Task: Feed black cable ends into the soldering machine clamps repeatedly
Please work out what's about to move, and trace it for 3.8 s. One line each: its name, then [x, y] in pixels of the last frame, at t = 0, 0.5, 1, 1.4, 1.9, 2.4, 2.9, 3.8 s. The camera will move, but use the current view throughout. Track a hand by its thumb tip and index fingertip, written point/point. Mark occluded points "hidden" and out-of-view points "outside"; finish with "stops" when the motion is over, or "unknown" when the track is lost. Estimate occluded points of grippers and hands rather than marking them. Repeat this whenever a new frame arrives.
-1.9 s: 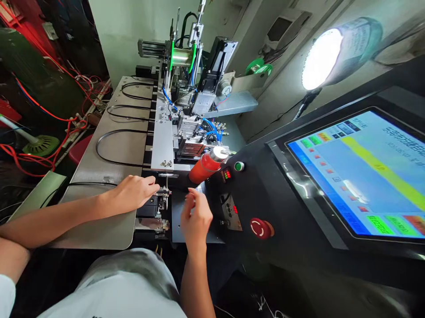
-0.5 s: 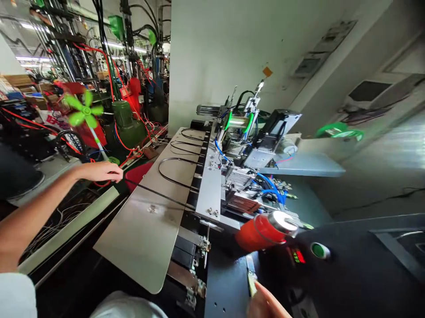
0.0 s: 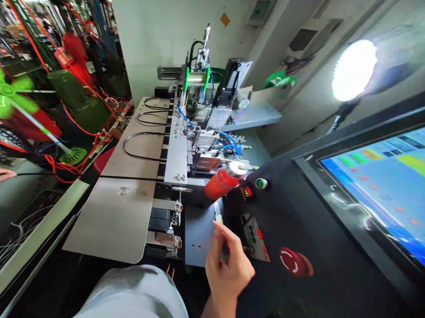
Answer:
black cable: [114, 175] [105, 174] [101, 182] [103, 189] [103, 190] [99, 185] [99, 186] [98, 175]
right hand: [218, 232]/[213, 224] [217, 231]/[212, 224] [189, 222]/[187, 227] [193, 217]/[190, 224] [192, 215]/[188, 222] [203, 216]/[200, 226] [190, 206]/[188, 216] [186, 201]/[185, 212]

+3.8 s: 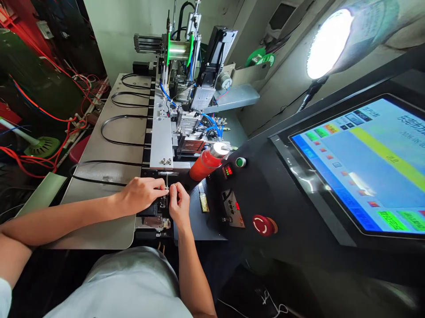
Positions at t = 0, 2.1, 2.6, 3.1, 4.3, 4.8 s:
black cable: [73, 168] [86, 155] stops
black cable: hidden hidden hidden [57, 163] [95, 195] [85, 197]
left hand: [158, 190]/[165, 193] [66, 132]/[74, 135] [74, 173]/[70, 172] [54, 121]/[68, 128] [169, 209]/[170, 206] unknown

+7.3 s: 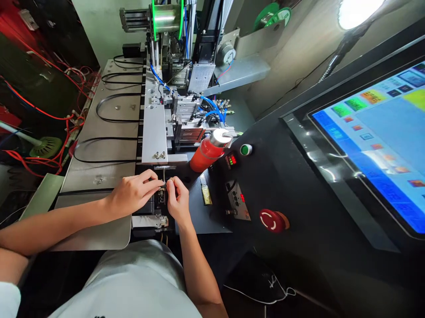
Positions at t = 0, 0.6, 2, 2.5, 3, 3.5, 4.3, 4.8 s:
black cable: [73, 191] [70, 189] [68, 191] [68, 190] [65, 189] [63, 193] hidden hidden
left hand: [158, 185]/[161, 185] [155, 186]/[162, 187] [148, 185]/[147, 188] [151, 186]/[160, 185] [151, 187]/[162, 188] [144, 183]/[139, 188] unknown
right hand: [168, 181]/[171, 193] [169, 180]/[170, 193] [175, 187]/[171, 190] [169, 180]/[171, 192] [168, 180]/[169, 191] [200, 195]/[197, 209] [199, 214]/[197, 226] [194, 212]/[194, 228]

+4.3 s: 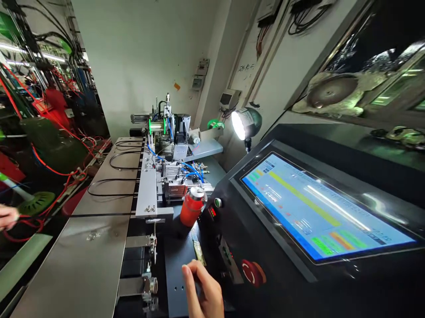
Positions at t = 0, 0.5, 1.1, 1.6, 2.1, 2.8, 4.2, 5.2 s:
black cable: hidden hidden [60, 235] [64, 230] [72, 237] [65, 231] [68, 219] [63, 227]
right hand: [185, 267]/[185, 285] [181, 267]/[182, 287] [180, 264]/[179, 281] [158, 266]/[160, 280] [161, 249]/[158, 257] [178, 247]/[176, 258] [163, 235]/[162, 247] [190, 254]/[184, 248]

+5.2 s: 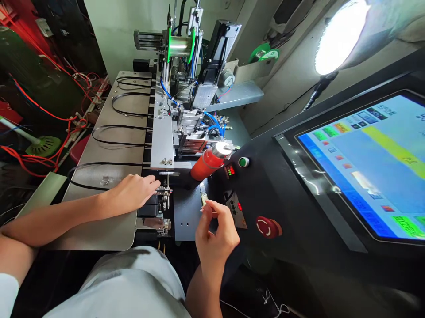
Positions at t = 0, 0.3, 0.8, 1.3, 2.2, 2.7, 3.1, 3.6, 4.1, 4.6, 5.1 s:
black cable: [70, 174] [81, 153] stops
black cable: hidden hidden hidden [50, 181] [66, 192] [65, 199] [69, 207] [63, 201] [66, 202] [70, 200] [68, 199]
left hand: [153, 190]/[149, 192] [128, 176]/[131, 172] [75, 170]/[72, 170] [51, 146]/[53, 153] [172, 205]/[168, 210] [169, 200]/[167, 206] [170, 195]/[163, 203] [162, 188]/[158, 195] [164, 187]/[159, 194] [159, 190]/[166, 192] [153, 188]/[151, 189]

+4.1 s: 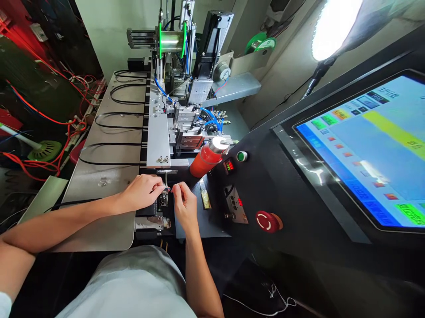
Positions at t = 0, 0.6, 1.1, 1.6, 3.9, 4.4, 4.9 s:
black cable: [65, 204] [69, 201] [67, 200] [67, 202] hidden [71, 187] [75, 191]
left hand: [163, 186]/[159, 193] [158, 189]/[165, 190] [152, 187]/[151, 188] [152, 188]/[149, 189] unknown
right hand: [175, 185]/[173, 196] [171, 183]/[172, 195] [179, 189]/[174, 193] [187, 191]/[179, 182] unknown

